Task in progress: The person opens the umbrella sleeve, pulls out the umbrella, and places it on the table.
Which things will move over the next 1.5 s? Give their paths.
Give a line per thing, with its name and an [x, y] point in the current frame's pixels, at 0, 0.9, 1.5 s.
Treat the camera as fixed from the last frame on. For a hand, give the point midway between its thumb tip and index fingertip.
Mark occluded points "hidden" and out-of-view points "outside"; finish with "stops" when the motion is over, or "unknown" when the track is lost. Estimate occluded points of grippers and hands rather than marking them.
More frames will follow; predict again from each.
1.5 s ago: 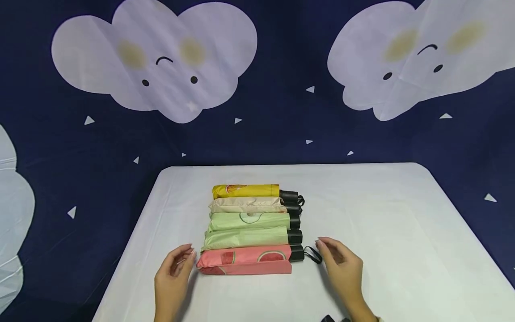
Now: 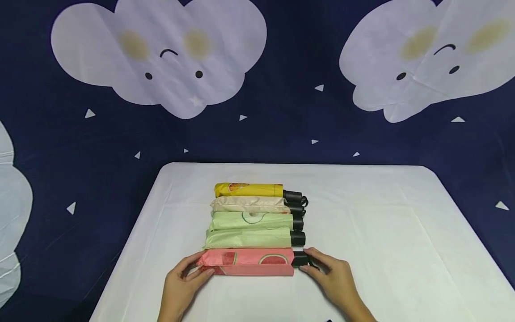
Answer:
pink watermelon-print umbrella sleeve: [245, 262] [260, 241] [272, 229]
black and pink folding umbrella: [299, 259] [332, 245] [354, 228]
left hand: [210, 262] [214, 230] [233, 223]
right hand: [304, 260] [337, 244] [348, 225]

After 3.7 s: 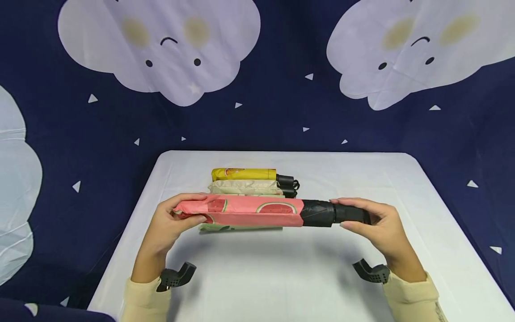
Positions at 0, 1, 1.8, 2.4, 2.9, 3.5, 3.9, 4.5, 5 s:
pink watermelon-print umbrella sleeve: [240, 211] [222, 227] [213, 247] [231, 257] stops
black and pink folding umbrella: [326, 214] [335, 230] [342, 254] [343, 253] [338, 255] stops
left hand: [205, 209] [173, 232] [177, 250] [196, 260] [197, 262] [211, 219] [216, 218] [217, 225] [217, 226]
right hand: [343, 214] [373, 231] [385, 253] [382, 252] [393, 241] [315, 210] [293, 212] [290, 219] [290, 220]

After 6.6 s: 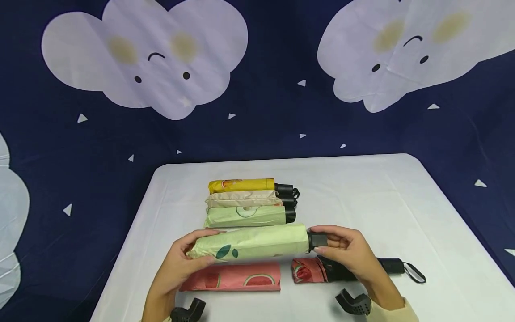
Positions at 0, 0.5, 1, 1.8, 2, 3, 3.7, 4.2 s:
green leaf-print umbrella sleeve: [249, 243] [254, 251] [251, 251] [245, 248] [243, 249] [232, 252] [219, 248] [209, 246]
black and green striped folding umbrella: [317, 240] [325, 249] [321, 248] [320, 245] [319, 246] [318, 246] [323, 243] [333, 240]
left hand: [216, 245] [223, 254] [219, 255] [213, 254] [212, 254] [201, 257] [186, 253] [179, 252]
right hand: [316, 240] [323, 249] [320, 249] [325, 245] [322, 247] [335, 247] [362, 242] [382, 240]

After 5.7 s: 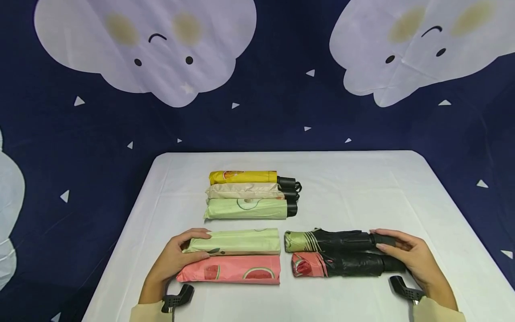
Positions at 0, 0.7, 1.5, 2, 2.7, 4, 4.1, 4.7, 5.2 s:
black and light green folding umbrella: [292, 208] [292, 208] [292, 208] [292, 208] [292, 211] [302, 201] [304, 200] [312, 201] [313, 199]
left hand: [208, 246] [199, 240] [208, 191] [217, 199] [223, 210] [218, 202] [217, 201] [225, 202] [225, 203]
right hand: [379, 239] [386, 232] [307, 192] [296, 206] [292, 211] [302, 201] [304, 201] [309, 201] [310, 201]

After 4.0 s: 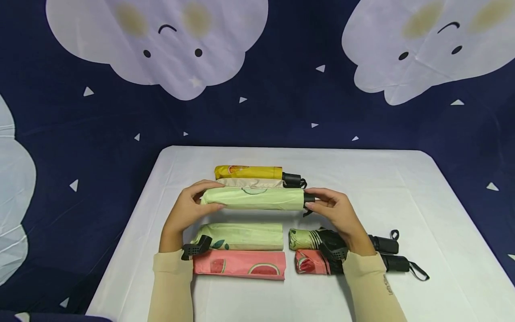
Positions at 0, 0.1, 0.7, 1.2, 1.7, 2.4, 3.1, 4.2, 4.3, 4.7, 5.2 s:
green avocado-print umbrella sleeve: [253, 198] [253, 198] [261, 198] [260, 197] [260, 197] [249, 194] [240, 193] [242, 213] [242, 214] [245, 215] [246, 215]
black and light green folding umbrella: [309, 199] [311, 198] [321, 198] [321, 196] [327, 195] [328, 194] [336, 193] [344, 214] [344, 214] [348, 220] [332, 218]
left hand: [224, 197] [223, 196] [231, 198] [231, 198] [232, 198] [221, 196] [210, 196] [217, 209] [217, 210] stops
right hand: [308, 199] [310, 198] [316, 199] [317, 198] [330, 194] [353, 193] [382, 194] [386, 208] [385, 209] [382, 219] [377, 212]

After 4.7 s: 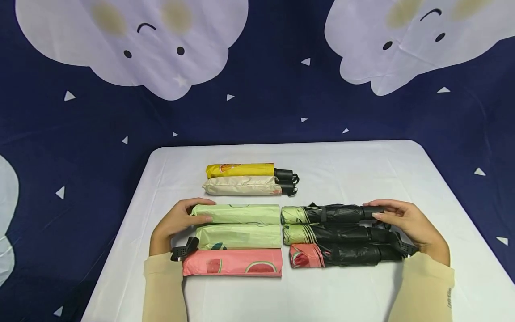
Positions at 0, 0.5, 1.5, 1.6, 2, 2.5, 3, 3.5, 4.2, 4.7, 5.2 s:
black and light green folding umbrella: [333, 214] [313, 211] stops
folding umbrella in cream sleeve: [249, 185] [249, 185] [249, 185] [249, 185] [246, 182] [246, 187] [245, 190] [243, 186] [257, 183] [262, 181] [264, 177]
left hand: [213, 212] [212, 212] [210, 176] [211, 178] [215, 182] [220, 190] [221, 191] [217, 187] [224, 183] [227, 183] [228, 181]
right hand: [374, 210] [368, 204] [290, 173] [286, 176] [283, 187] [284, 191] [285, 194] [289, 190] [312, 186] [315, 186] [325, 181]

